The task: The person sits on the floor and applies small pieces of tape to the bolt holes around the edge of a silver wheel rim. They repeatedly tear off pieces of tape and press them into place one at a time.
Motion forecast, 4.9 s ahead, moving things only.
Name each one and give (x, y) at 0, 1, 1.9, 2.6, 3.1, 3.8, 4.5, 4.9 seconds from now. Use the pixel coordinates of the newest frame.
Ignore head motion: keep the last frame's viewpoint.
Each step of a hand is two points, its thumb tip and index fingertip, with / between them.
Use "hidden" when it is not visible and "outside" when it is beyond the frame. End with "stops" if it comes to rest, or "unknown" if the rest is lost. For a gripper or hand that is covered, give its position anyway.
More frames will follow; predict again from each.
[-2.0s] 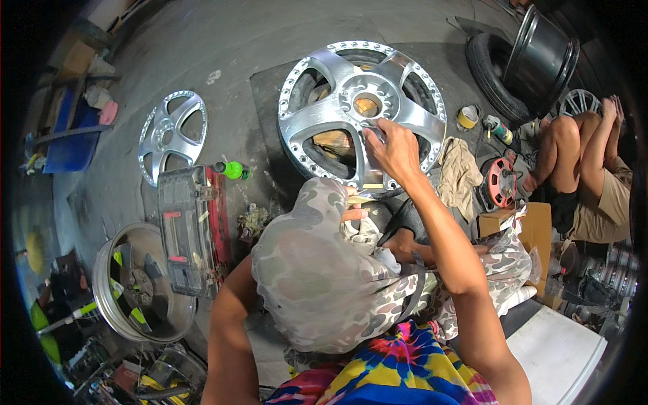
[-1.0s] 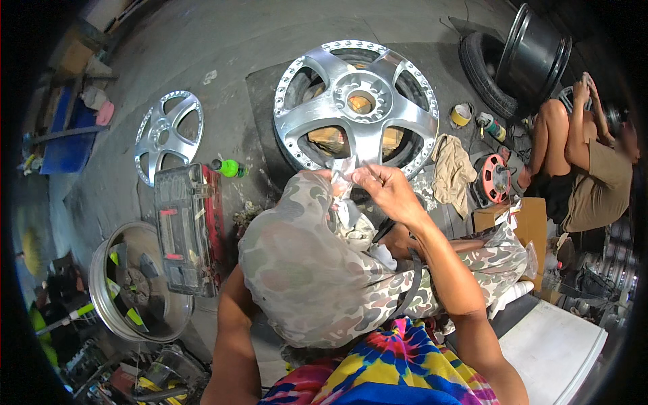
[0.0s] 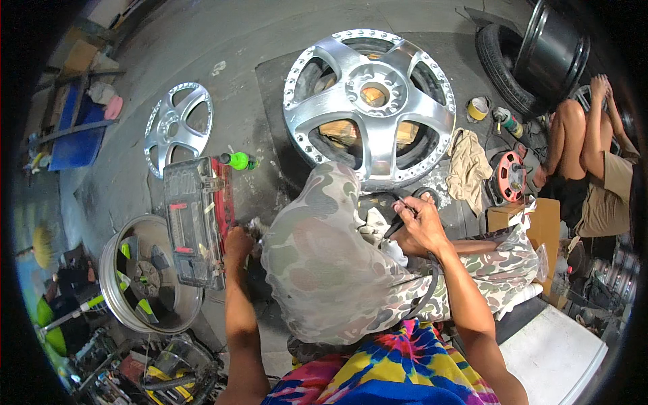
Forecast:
small flat metal blade: (400, 202) (402, 203) (403, 207) hidden hidden (402, 111) (404, 111) (398, 113)
left hand: (242, 234)/(241, 230) (432, 381)/(453, 358) (276, 133)/(296, 100) (351, 188)/(334, 164) (362, 192)/(356, 175) (384, 145)/(384, 125) (387, 133)/(390, 114) (358, 132)/(359, 117)
right hand: (399, 207)/(402, 209) (400, 209)/(401, 208) (399, 209)/(398, 207) (436, 178)/(436, 170) (422, 129)/(421, 123) (405, 116)/(403, 108) (405, 117)/(406, 110) (396, 119)/(406, 119)

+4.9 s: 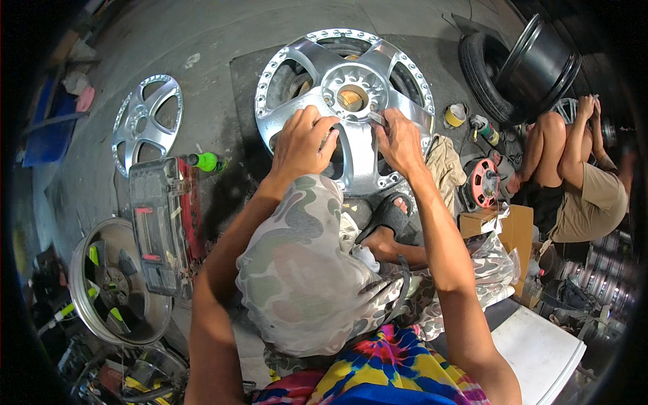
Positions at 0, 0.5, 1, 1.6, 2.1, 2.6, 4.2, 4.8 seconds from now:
small flat metal blade: (377, 118) (377, 145) (372, 192) (398, 186) (362, 190) (390, 203) (381, 123) (381, 126)
pale masking tape scrap: hidden (366, 143) (358, 179) (249, 172) (338, 197) hidden (251, 193) (265, 187)
left hand: (335, 137)/(338, 121) (358, 151)/(359, 140) (351, 192)/(344, 186) (268, 131)/(260, 132) (346, 181)/(356, 166) (258, 118)/(271, 106) (269, 179)/(271, 188) (290, 176)/(291, 179)
right hand: (374, 125)/(385, 125) (370, 148)/(376, 147) (372, 200)/(375, 197) (399, 194)/(393, 185) (373, 190)/(365, 180) (384, 205)/(385, 196) (382, 126)/(382, 120) (381, 129)/(381, 123)

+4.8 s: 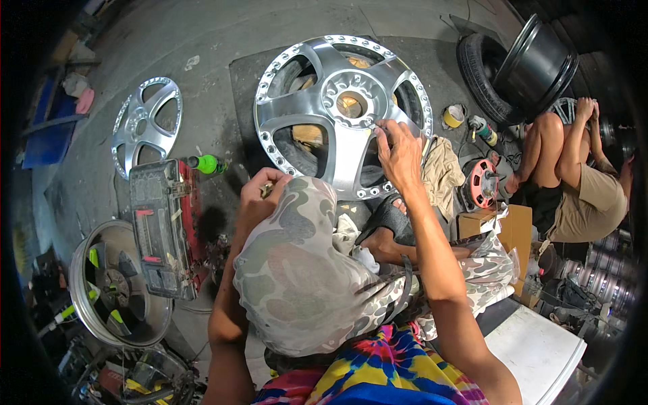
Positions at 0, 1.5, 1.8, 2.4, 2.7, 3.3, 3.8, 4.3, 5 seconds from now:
small flat metal blade: (381, 128) (371, 130) (364, 147) (373, 127) (375, 125) (372, 127) (375, 125) (368, 130) (360, 132)
left hand: (291, 177)/(292, 180) (323, 146)/(327, 124) (354, 175)/(353, 147) (334, 149)/(338, 152) (345, 144)/(352, 135) (349, 147)/(361, 131) (337, 136)/(341, 125) (331, 151)/(331, 139) (336, 151)/(335, 134)
right hand: (381, 130)/(381, 125) (369, 139)/(374, 134) (364, 153)/(364, 150) (378, 131)/(381, 124) (376, 131)/(378, 126) (374, 133)/(374, 126) (370, 132)/(378, 124) (363, 136)/(371, 138) (353, 136)/(359, 133)

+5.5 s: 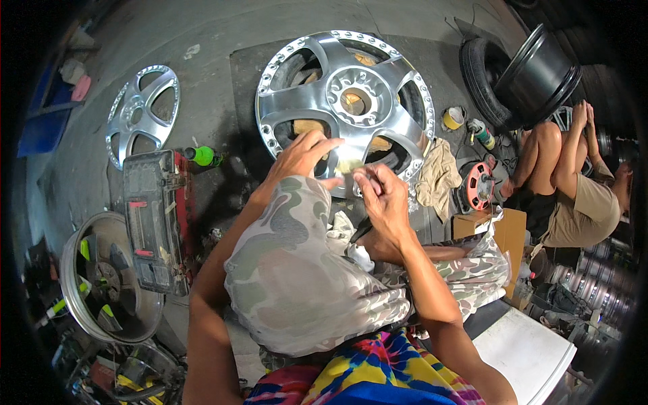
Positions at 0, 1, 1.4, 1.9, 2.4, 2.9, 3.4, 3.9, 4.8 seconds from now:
small flat metal blade: (358, 177) (385, 202) (377, 208) (367, 216) (345, 192) (343, 204) (345, 222) stops
left hand: (337, 183)/(342, 143) (276, 216)/(290, 202) (214, 222)/(208, 199) (230, 243)/(213, 224) (232, 210)/(214, 191) (251, 215)/(239, 195) (328, 219)/(332, 216) (301, 214)/(303, 213) (228, 230)/(223, 222)
right hand: (358, 178)/(361, 174) (381, 204)/(385, 207) (361, 218)/(373, 225) (360, 219)/(368, 219) (346, 200)/(348, 191) (342, 214)/(346, 206) (343, 226)/(340, 223) (360, 213)/(354, 212) (342, 225)/(341, 224)

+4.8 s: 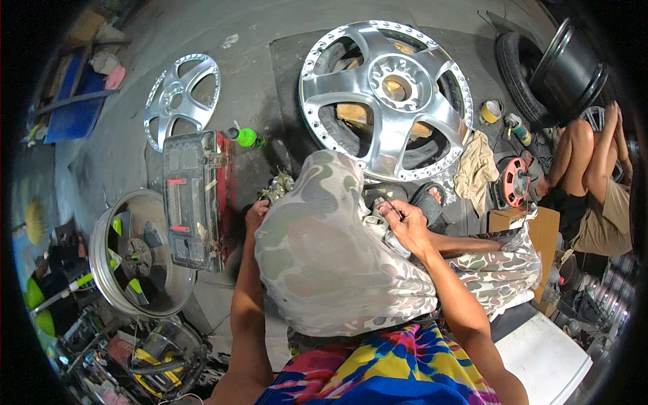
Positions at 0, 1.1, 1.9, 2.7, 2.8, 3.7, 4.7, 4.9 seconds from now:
small flat metal blade: (390, 205) (386, 206) (452, 182) (513, 175) (497, 180) (463, 156) hidden hidden
left hand: (269, 211)/(265, 204) (260, 275)/(262, 270) (189, 154)/(199, 143) (334, 163)/(324, 141) (336, 163)/(325, 143) (434, 165)/(418, 153) (411, 188)/(411, 160) (409, 186)/(411, 159)
right hand: (383, 209)/(382, 209) (383, 209)/(385, 206) (457, 195)/(460, 183) (509, 183)/(512, 179) (496, 183)/(498, 181) (460, 155)/(458, 158) (462, 123)/(454, 131) (460, 121)/(452, 130)

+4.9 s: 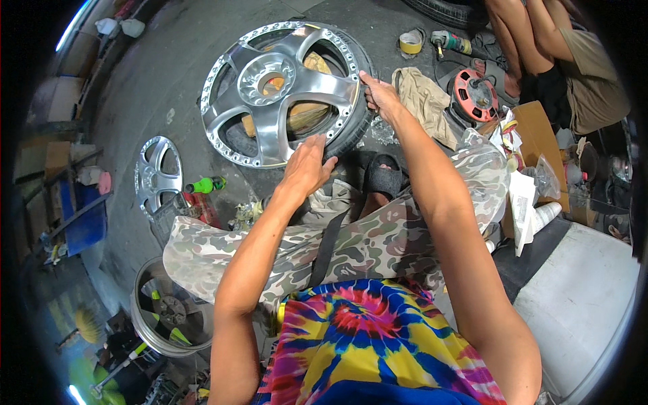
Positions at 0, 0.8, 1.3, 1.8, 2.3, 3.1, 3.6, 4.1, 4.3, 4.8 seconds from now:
narrow yellow tape strip: (357, 84) (357, 84) (357, 84) (357, 84) (357, 84) (355, 141) stops
left hand: (333, 159)/(322, 135) (330, 157)/(322, 137) (351, 178)/(343, 165) (362, 180)/(357, 168) (357, 161)/(353, 149) (359, 175)/(352, 168) stops
right hand: (359, 72)/(360, 85) (358, 72)/(360, 80) (371, 95)/(373, 102) (364, 108)/(367, 105) (364, 104)/(364, 100) (352, 117)/(348, 120) stops

